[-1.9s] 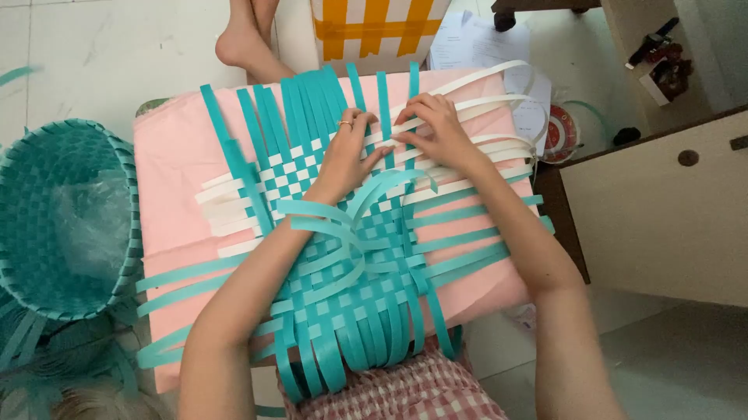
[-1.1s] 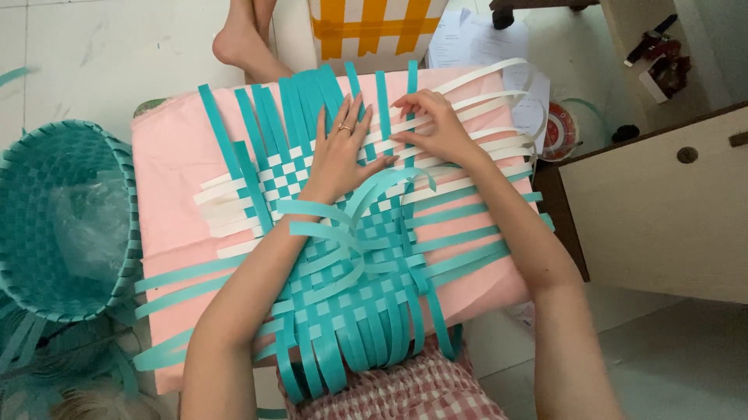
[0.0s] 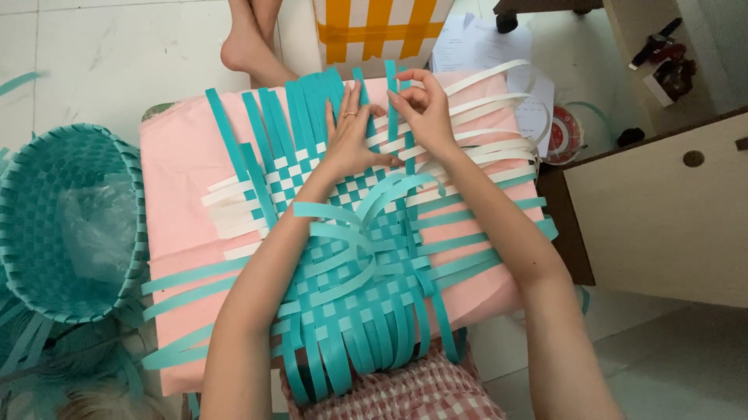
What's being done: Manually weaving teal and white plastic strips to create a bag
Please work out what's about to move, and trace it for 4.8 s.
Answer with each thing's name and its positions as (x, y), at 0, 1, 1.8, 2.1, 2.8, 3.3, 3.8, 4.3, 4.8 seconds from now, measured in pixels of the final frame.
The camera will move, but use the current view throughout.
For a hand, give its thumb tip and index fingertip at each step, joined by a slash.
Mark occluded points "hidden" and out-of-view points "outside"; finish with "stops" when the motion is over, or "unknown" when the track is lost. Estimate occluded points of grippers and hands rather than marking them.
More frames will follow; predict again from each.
teal plastic strip: (393, 103) (390, 130) (391, 126) (390, 123) (391, 128) (394, 123) (389, 124) (383, 108) (381, 116)
white plastic strip: (463, 84) (463, 84) (444, 81) (439, 71) (443, 73) (431, 67) (442, 71) (454, 72) (453, 88)
left hand: (398, 166)/(382, 120) (399, 162)/(371, 116) (398, 162)/(371, 116) (397, 164)/(371, 116) (400, 164)/(373, 115) (399, 163)/(372, 113) (398, 163)/(378, 89) (399, 156)/(386, 97) (400, 157)/(383, 97)
right hand: (392, 97)/(399, 79) (401, 130)/(395, 128) (398, 123)/(400, 110) (397, 120)/(382, 100) (410, 125)/(392, 96) (409, 122)/(416, 128) (390, 131)/(398, 126) (384, 129)/(400, 111) (376, 89)/(380, 77)

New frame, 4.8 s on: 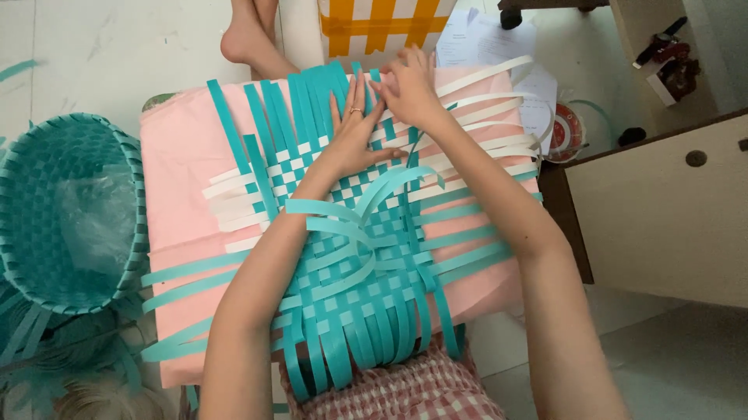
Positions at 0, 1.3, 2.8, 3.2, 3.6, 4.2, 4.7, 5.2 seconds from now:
teal plastic strip: (385, 112) (397, 93) (390, 109) stops
white plastic strip: (458, 84) (443, 64) (463, 91) stops
left hand: (403, 153)/(387, 92) (399, 163)/(391, 106) (366, 189)/(367, 121) (371, 165)/(368, 119) (365, 153)/(369, 119) (362, 145)/(370, 114) (372, 168)/(370, 120) (372, 160)/(371, 118)
right hand: (380, 84)/(385, 72) (388, 110)/(393, 89) (384, 130)/(380, 95) (426, 155)/(421, 123) (432, 150)/(437, 146) (394, 208)/(386, 176) (382, 204)/(378, 154) (382, 204)/(381, 163)

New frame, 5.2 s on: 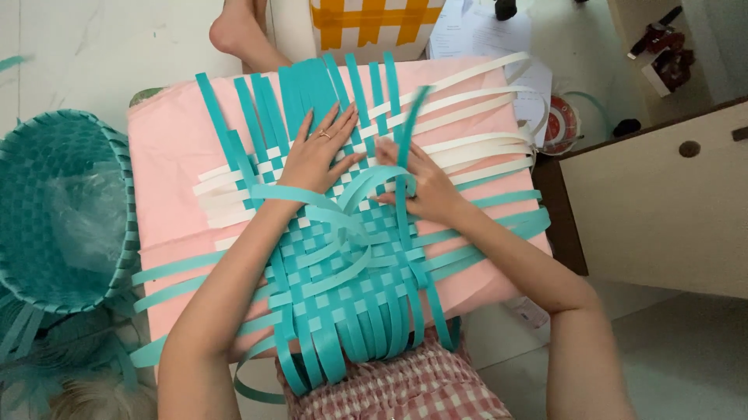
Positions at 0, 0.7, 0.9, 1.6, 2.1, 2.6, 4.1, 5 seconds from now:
left hand: (362, 154)/(360, 111) (360, 154)/(359, 112) (351, 139)/(358, 110) (353, 144)/(359, 111) (348, 142)/(360, 111) (332, 139)/(352, 115) (348, 173)/(355, 132) (349, 177)/(356, 132)
right hand: (373, 199)/(371, 157) (372, 181)/(375, 127) (377, 181)/(379, 139) (374, 170)/(369, 122) (373, 174)/(363, 126) (368, 182)/(356, 137) (377, 217)/(360, 154) (375, 220)/(361, 178)

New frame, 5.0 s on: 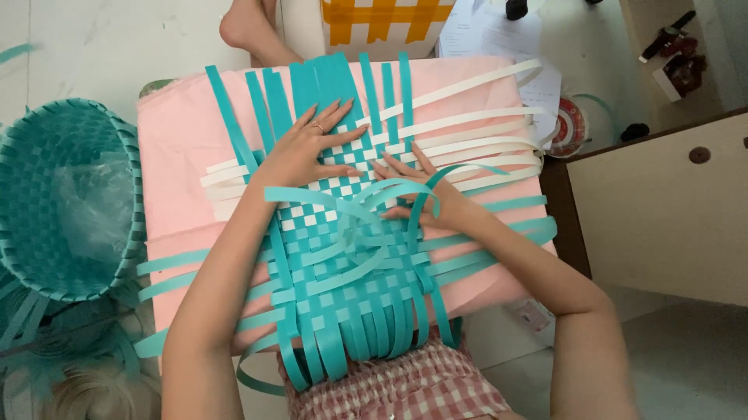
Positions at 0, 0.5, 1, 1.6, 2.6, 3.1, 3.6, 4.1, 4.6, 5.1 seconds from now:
white plastic strip: (459, 86) (459, 86) (459, 86) (459, 86) (459, 86) (459, 86) (459, 86) (461, 93) (467, 120) (465, 123)
left hand: (359, 174)/(367, 129) (360, 173)/(368, 128) (360, 174)/(368, 129) (357, 170)/(367, 129) (350, 145)/(368, 129) (351, 151)/(367, 130) (345, 139)/(358, 106) (347, 138)/(360, 108) (359, 156)/(357, 108) (346, 137)/(358, 108)
right hand: (384, 218)/(371, 176) (378, 214)/(372, 160) (381, 212)/(379, 161) (375, 214)/(374, 150) (371, 208)/(364, 155) (365, 189)/(368, 127) (371, 193)/(368, 144) (365, 180)/(367, 120) (356, 194)/(360, 127) (355, 188)/(360, 128)

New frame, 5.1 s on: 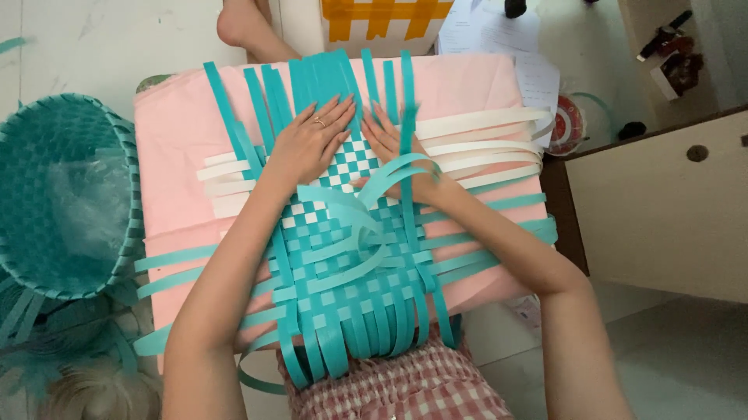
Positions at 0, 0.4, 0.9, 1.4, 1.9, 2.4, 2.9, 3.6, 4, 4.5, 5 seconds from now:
white plastic strip: (465, 120) (486, 115) stops
left hand: (345, 134)/(357, 104) (345, 138)/(358, 105) (347, 138)/(357, 105) (395, 158)/(404, 98) (398, 143)/(414, 106) (427, 197)/(411, 108) (404, 133)/(427, 107) (406, 154)/(417, 110) (415, 156)/(422, 108) (417, 153)/(429, 110) (426, 201)/(412, 115)
right hand: (355, 185)/(359, 124) (362, 190)/(359, 135) (377, 182)/(379, 127) (397, 132)/(416, 78) (432, 134)/(436, 92) (429, 132)/(432, 92) (419, 150)/(407, 120) (414, 152)/(404, 121) (420, 147)/(409, 115) (417, 153)/(406, 121) (417, 153)/(407, 123)

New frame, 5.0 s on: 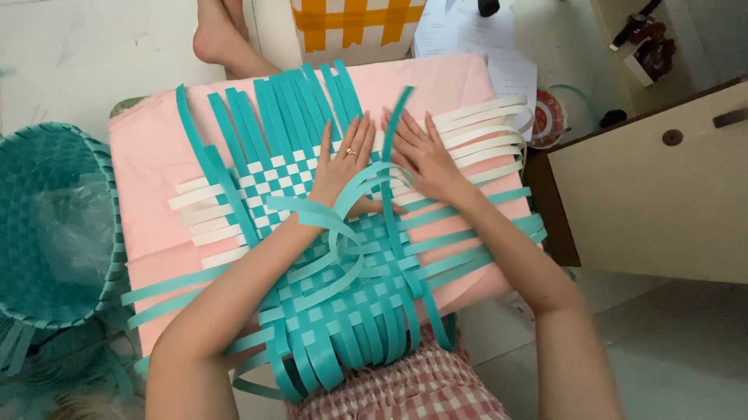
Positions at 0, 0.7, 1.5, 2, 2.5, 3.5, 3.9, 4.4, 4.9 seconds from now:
left hand: (401, 204)/(379, 119) (408, 187)/(391, 115) (411, 210)/(377, 118) (391, 182)/(381, 126) (371, 154)/(360, 102) (365, 240)/(361, 176) (371, 187)/(361, 117) (385, 196)/(353, 129) (384, 196)/(349, 127)
right hand: (390, 156)/(378, 126) (390, 174)/(381, 130) (398, 154)/(384, 128) (389, 177)/(379, 137) (391, 173)/(378, 143) (389, 183)/(377, 140) (392, 181)/(379, 141) (390, 180)/(385, 125) (386, 172)/(370, 134)

